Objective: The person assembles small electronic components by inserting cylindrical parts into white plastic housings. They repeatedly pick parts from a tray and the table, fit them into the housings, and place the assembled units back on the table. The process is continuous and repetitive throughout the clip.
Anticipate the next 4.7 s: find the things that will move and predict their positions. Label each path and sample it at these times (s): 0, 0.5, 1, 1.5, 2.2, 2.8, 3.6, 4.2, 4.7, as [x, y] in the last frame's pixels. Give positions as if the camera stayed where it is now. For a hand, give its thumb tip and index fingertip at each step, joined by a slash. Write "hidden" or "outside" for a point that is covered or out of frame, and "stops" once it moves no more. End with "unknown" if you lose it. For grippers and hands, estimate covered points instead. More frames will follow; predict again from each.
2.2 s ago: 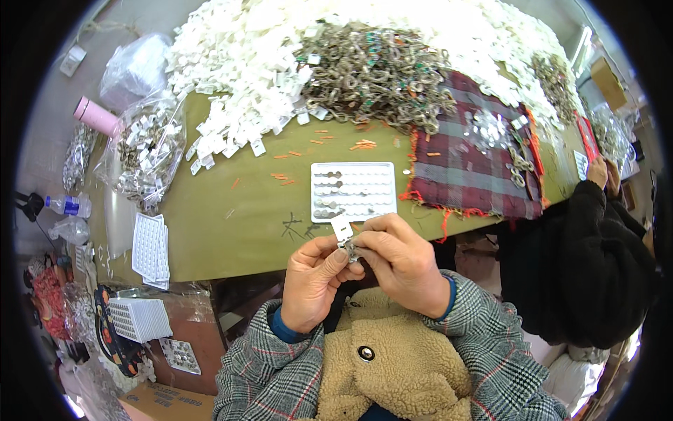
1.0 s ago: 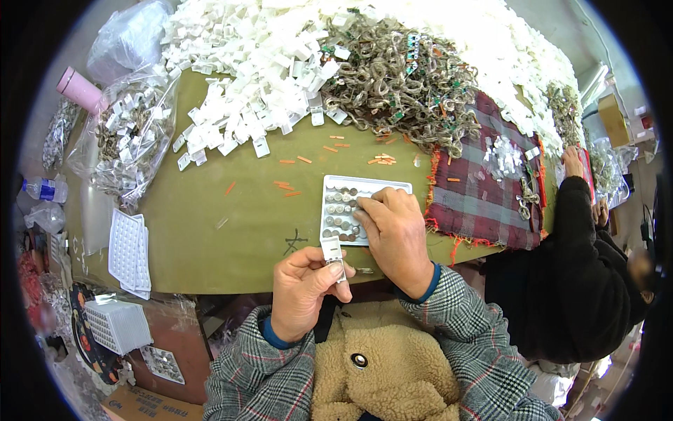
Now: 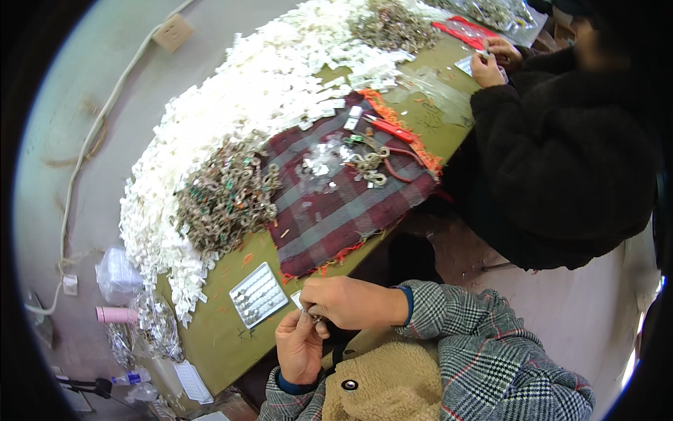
white plastic housing with wire: [303, 304] [337, 270] [353, 315] [297, 367] [298, 353] [307, 325] [274, 368] [273, 362] [245, 343]
small clear plastic tab: hidden hidden hidden hidden [323, 216] [320, 265] [271, 361] hidden hidden
left hand: [299, 314]/[309, 308] [337, 286]/[343, 277] [345, 324]/[356, 315] [285, 365]/[299, 361] [286, 352]/[294, 344] [295, 326]/[301, 311] [268, 368]/[273, 356] [265, 365]/[269, 355] [239, 345]/[242, 334]
right hand: [316, 316]/[315, 309] [360, 292]/[352, 274] [348, 315]/[346, 306] [308, 373]/[291, 368] [332, 224]/[329, 217] [325, 264]/[322, 263] [281, 362]/[274, 362] [286, 355]/[275, 352] [247, 340]/[243, 337]

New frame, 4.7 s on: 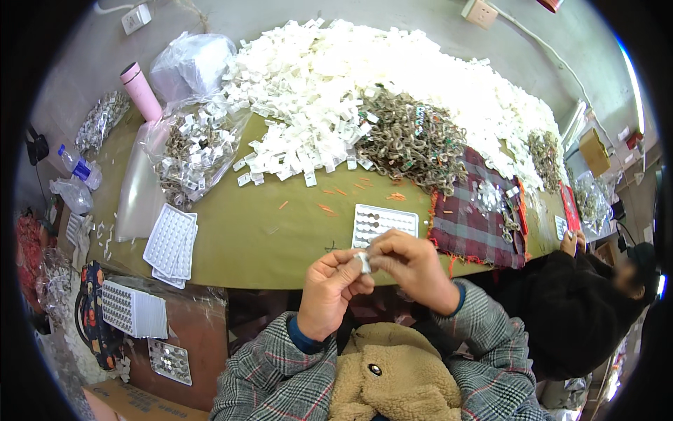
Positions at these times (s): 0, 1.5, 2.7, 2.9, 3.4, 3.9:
white hinged plastic housing: hidden hidden [386, 288] [343, 220] [351, 213] [351, 210]
left hand: [353, 259]/[363, 250] [319, 234]/[329, 231] [383, 293]/[392, 288] [338, 230]/[349, 221] [347, 219]/[359, 212] [346, 212]/[358, 205]
right hand: [374, 261]/[373, 255] [368, 212]/[373, 210] [411, 252]/[412, 247] [408, 220]/[407, 216] [388, 185]/[389, 183] [398, 176]/[399, 177]

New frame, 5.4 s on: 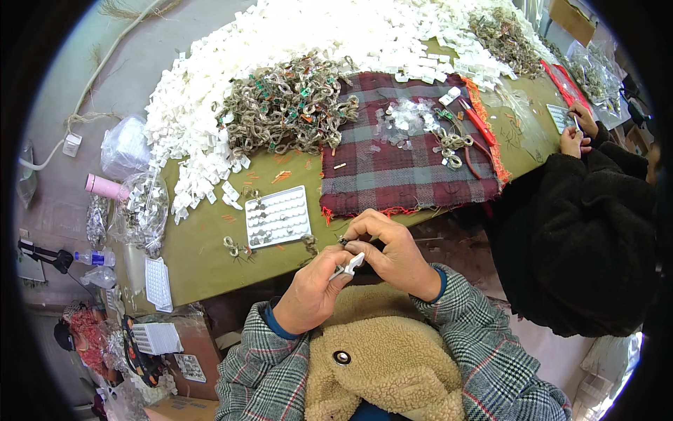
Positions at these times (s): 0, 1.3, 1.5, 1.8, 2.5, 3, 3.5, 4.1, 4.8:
white hinged plastic housing: [353, 263] [278, 257] [266, 268] [259, 282] [261, 276] [285, 272] [237, 265] [222, 262] [226, 274]
coiled wire with circuit board: [311, 245] hidden hidden hidden [294, 280] [272, 276] [255, 272] [239, 264] [242, 281]
left hand: [351, 275]/[350, 255] [276, 269]/[285, 254] [281, 276]/[278, 261] [270, 287]/[262, 279] [256, 284]/[268, 269] [284, 285]/[293, 275] [233, 271]/[241, 264] [220, 267]/[228, 259] [218, 281]/[234, 269]
right hand: [353, 244]/[350, 237] [297, 282]/[281, 266] [294, 280]/[277, 270] [291, 284]/[286, 277] [288, 281]/[287, 277] [294, 281]/[294, 272] [298, 212]/[298, 207] [279, 206]/[277, 202] [284, 208]/[266, 205]

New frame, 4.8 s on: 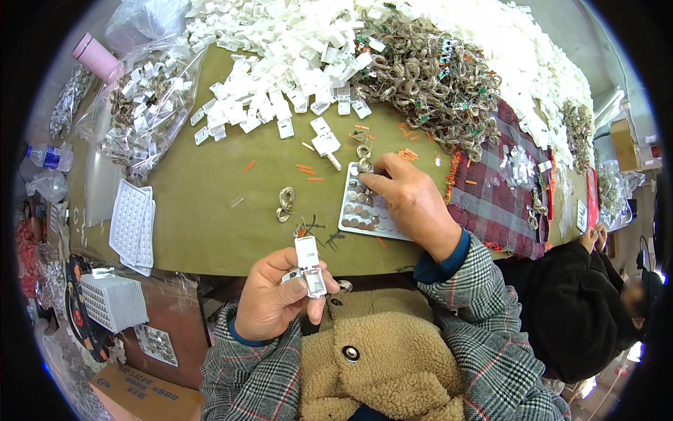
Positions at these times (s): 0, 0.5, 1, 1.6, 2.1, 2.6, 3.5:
white hinged plastic housing: [310, 266] [328, 263] [326, 276] [328, 245] [345, 262] [335, 268] [332, 255]
coiled wire with circuit board: [343, 285] [356, 285] [354, 297] [356, 260] hidden hidden [356, 271]
left hand: [298, 277]/[319, 260] [316, 272]/[334, 258] [314, 283]/[334, 270] [320, 258]/[334, 237] [336, 275]/[348, 260] [334, 276]/[343, 267] [331, 263]/[339, 250]
right hand: [387, 190]/[367, 176] [386, 179]/[376, 168] [403, 191]/[404, 180] [392, 201]/[386, 192] [364, 282]/[353, 272] [355, 293]/[343, 285] [382, 196]/[383, 189]

